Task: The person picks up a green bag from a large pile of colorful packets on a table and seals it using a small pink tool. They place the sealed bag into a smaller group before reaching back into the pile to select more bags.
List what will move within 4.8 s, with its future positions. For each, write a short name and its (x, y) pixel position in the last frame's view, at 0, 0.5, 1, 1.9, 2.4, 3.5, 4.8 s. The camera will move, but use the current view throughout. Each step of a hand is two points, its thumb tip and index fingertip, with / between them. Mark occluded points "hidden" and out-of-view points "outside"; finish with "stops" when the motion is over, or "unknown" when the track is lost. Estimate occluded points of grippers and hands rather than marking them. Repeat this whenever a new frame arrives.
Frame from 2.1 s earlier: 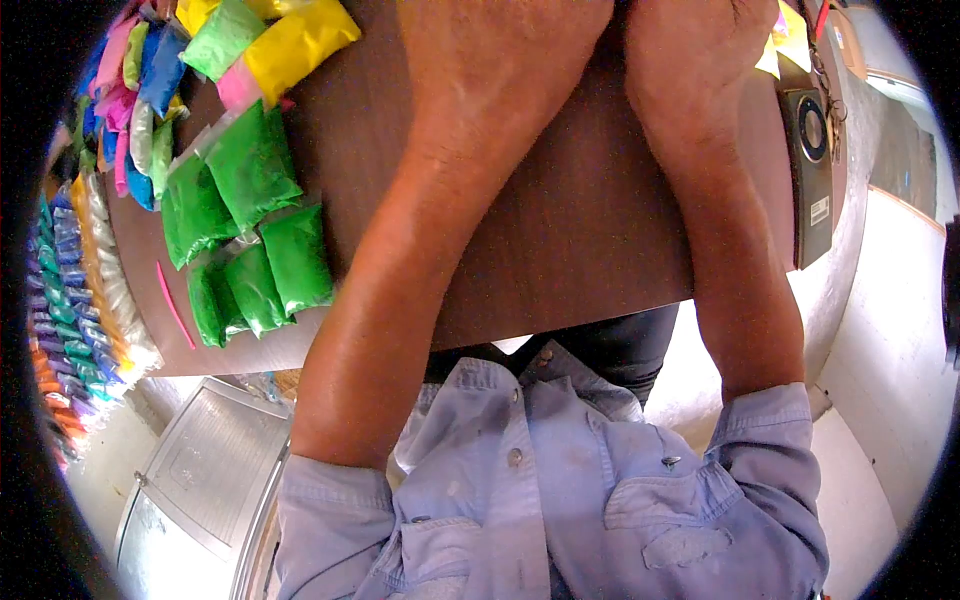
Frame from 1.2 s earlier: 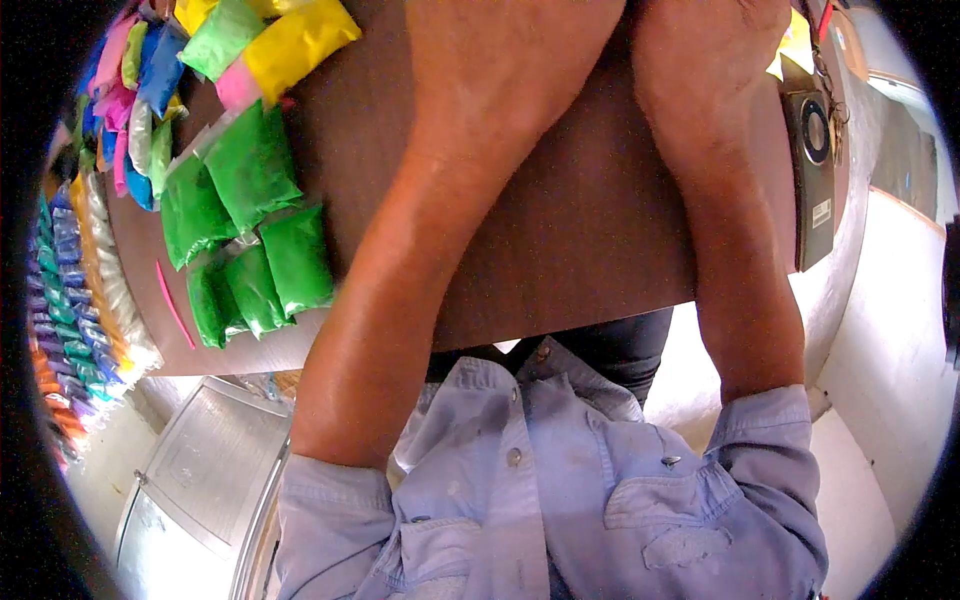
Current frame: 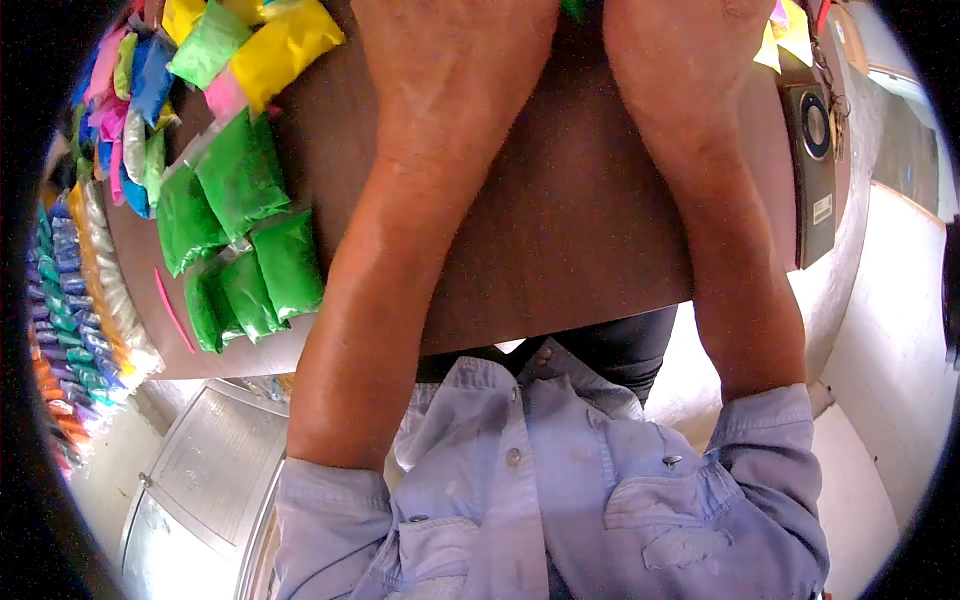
small green bag: (573, 9) outside (587, 1) hidden hidden outside (512, 309)
right hand: outside outside outside outside outside outside (504, 366)/(533, 278)

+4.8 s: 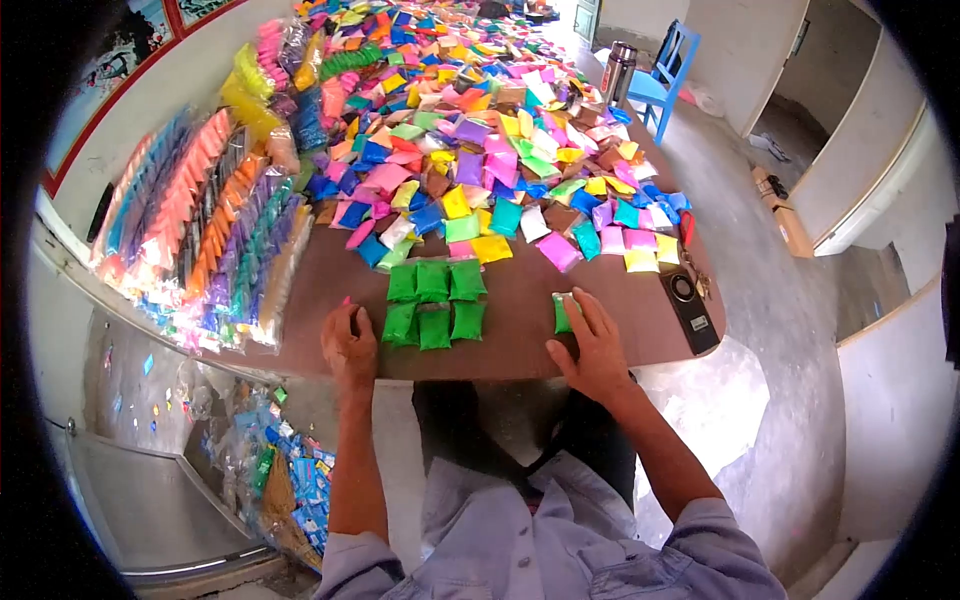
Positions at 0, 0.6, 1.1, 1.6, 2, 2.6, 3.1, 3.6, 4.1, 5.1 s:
small pink tool: (346, 301) (346, 301) (343, 304) (341, 307) (342, 295) (560, 325) (550, 304) (578, 304) (565, 302) (563, 306)
left hand: (360, 313)/(354, 309) (354, 312)/(348, 303) (352, 318)/(344, 308) (339, 315)/(334, 310) (339, 305)/(338, 298) (555, 326)/(554, 319) (544, 303)/(540, 300) (571, 296)/(566, 296) (557, 299)/(553, 295) (557, 304)/(553, 308)
right hand: (556, 345)/(568, 302) (568, 336)/(579, 299) (572, 337)/(577, 307) (576, 337)/(582, 309) (580, 336)/(582, 315) (584, 340)/(584, 321) (579, 345)/(582, 323) (582, 344)/(583, 321) (583, 344)/(584, 324) (579, 337)/(584, 324)

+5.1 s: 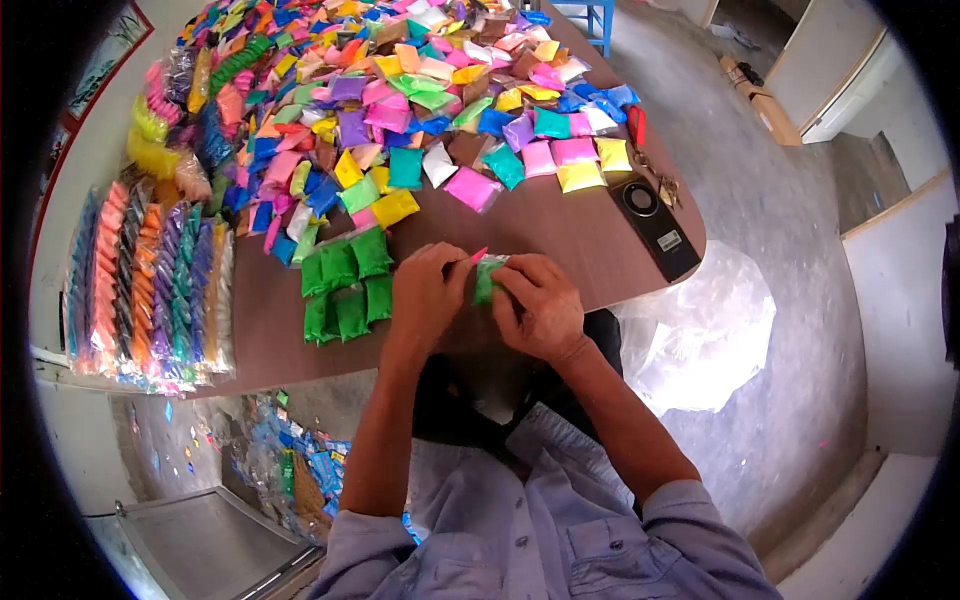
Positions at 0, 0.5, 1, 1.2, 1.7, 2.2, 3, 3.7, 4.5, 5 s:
small green bag: (487, 279) (486, 280) (480, 284) (477, 283) (479, 281) (474, 288) (502, 311) (508, 326) (500, 318) (494, 316)
small pink tool: (475, 258) (481, 272) (469, 287) (447, 279) (468, 290) (442, 290) (475, 314) (516, 313) (473, 293) (462, 297)
left hand: (465, 259)/(463, 264) (470, 276)/(464, 274) (459, 295)/(455, 291) (441, 294)/(437, 291) (463, 300)/(459, 300) (438, 302)/(436, 299) (466, 326)/(461, 316) (501, 310)/(496, 310) (463, 304)/(459, 300) (455, 308)/(452, 304)
right hand: (500, 293)/(502, 277) (498, 290)/(501, 276) (497, 284)/(496, 268) (496, 282)/(494, 266) (498, 281)/(498, 266) (499, 298)/(491, 266) (518, 315)/(523, 308) (518, 322)/(526, 320) (520, 323)/(527, 320) (507, 337)/(513, 335)

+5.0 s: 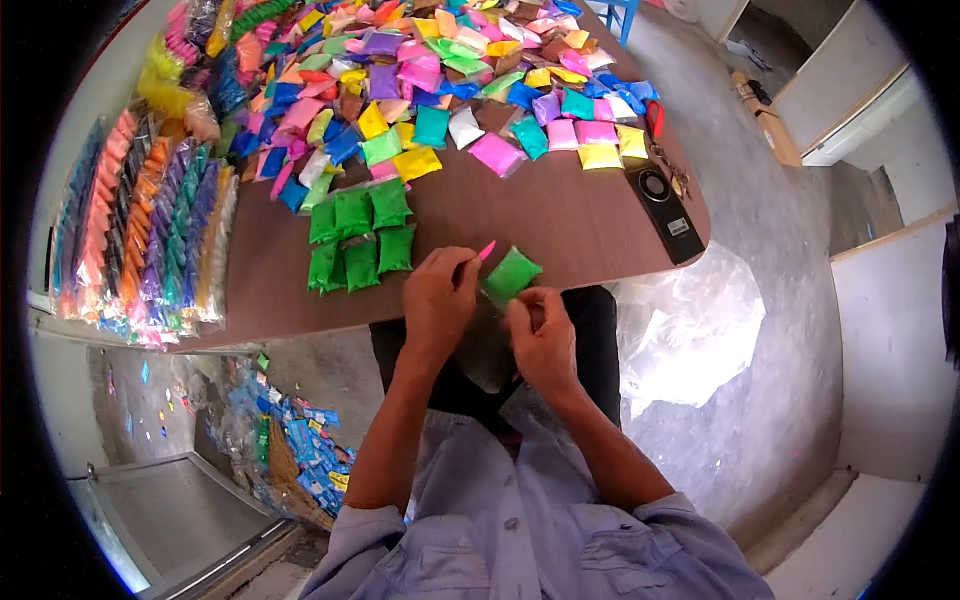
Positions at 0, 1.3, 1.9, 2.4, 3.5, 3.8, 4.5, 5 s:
small green bag: (511, 276) (508, 273) (502, 270) (504, 269) (419, 260) (366, 254) (357, 260) (360, 262)
small pink tool: (485, 252) (495, 269) (476, 265) (487, 278) (260, 244) stops
left hand: (476, 262)/(473, 259) (481, 279)/(477, 277) (469, 277)/(465, 275) (478, 290)/(473, 289) (257, 254)/(257, 257) (267, 257)/(266, 258) stops
right hand: (523, 298)/(528, 297) (511, 287)/(522, 263) (509, 286)/(521, 264) (506, 286)/(520, 263) (415, 280)/(424, 253) (354, 271)/(365, 246) (349, 292)/(352, 257) (361, 261)/(356, 236)

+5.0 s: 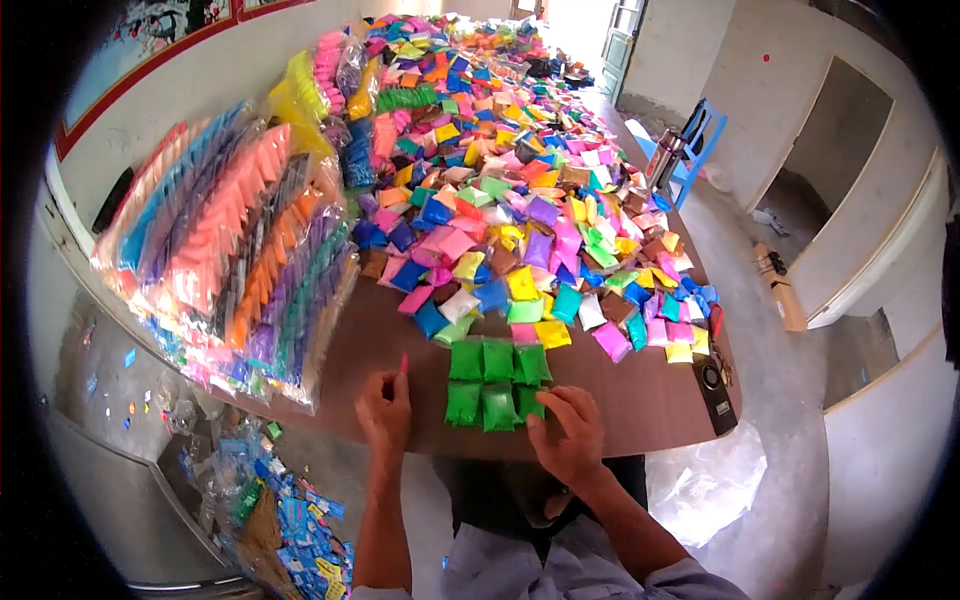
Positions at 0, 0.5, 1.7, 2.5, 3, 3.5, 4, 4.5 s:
small pink tool: (403, 364) (410, 353) hidden (568, 295) stops
left hand: (400, 375)/(398, 377) (403, 364)/(401, 364) (631, 229)/(625, 215) (533, 161)/(536, 142) (509, 158)/(509, 135) (584, 214)/(594, 205) (516, 167)/(524, 154) (497, 159)/(500, 144)
right hand: (535, 416)/(542, 398) (529, 365)/(526, 350) (547, 301)/(550, 298) (563, 284)/(564, 293) stops

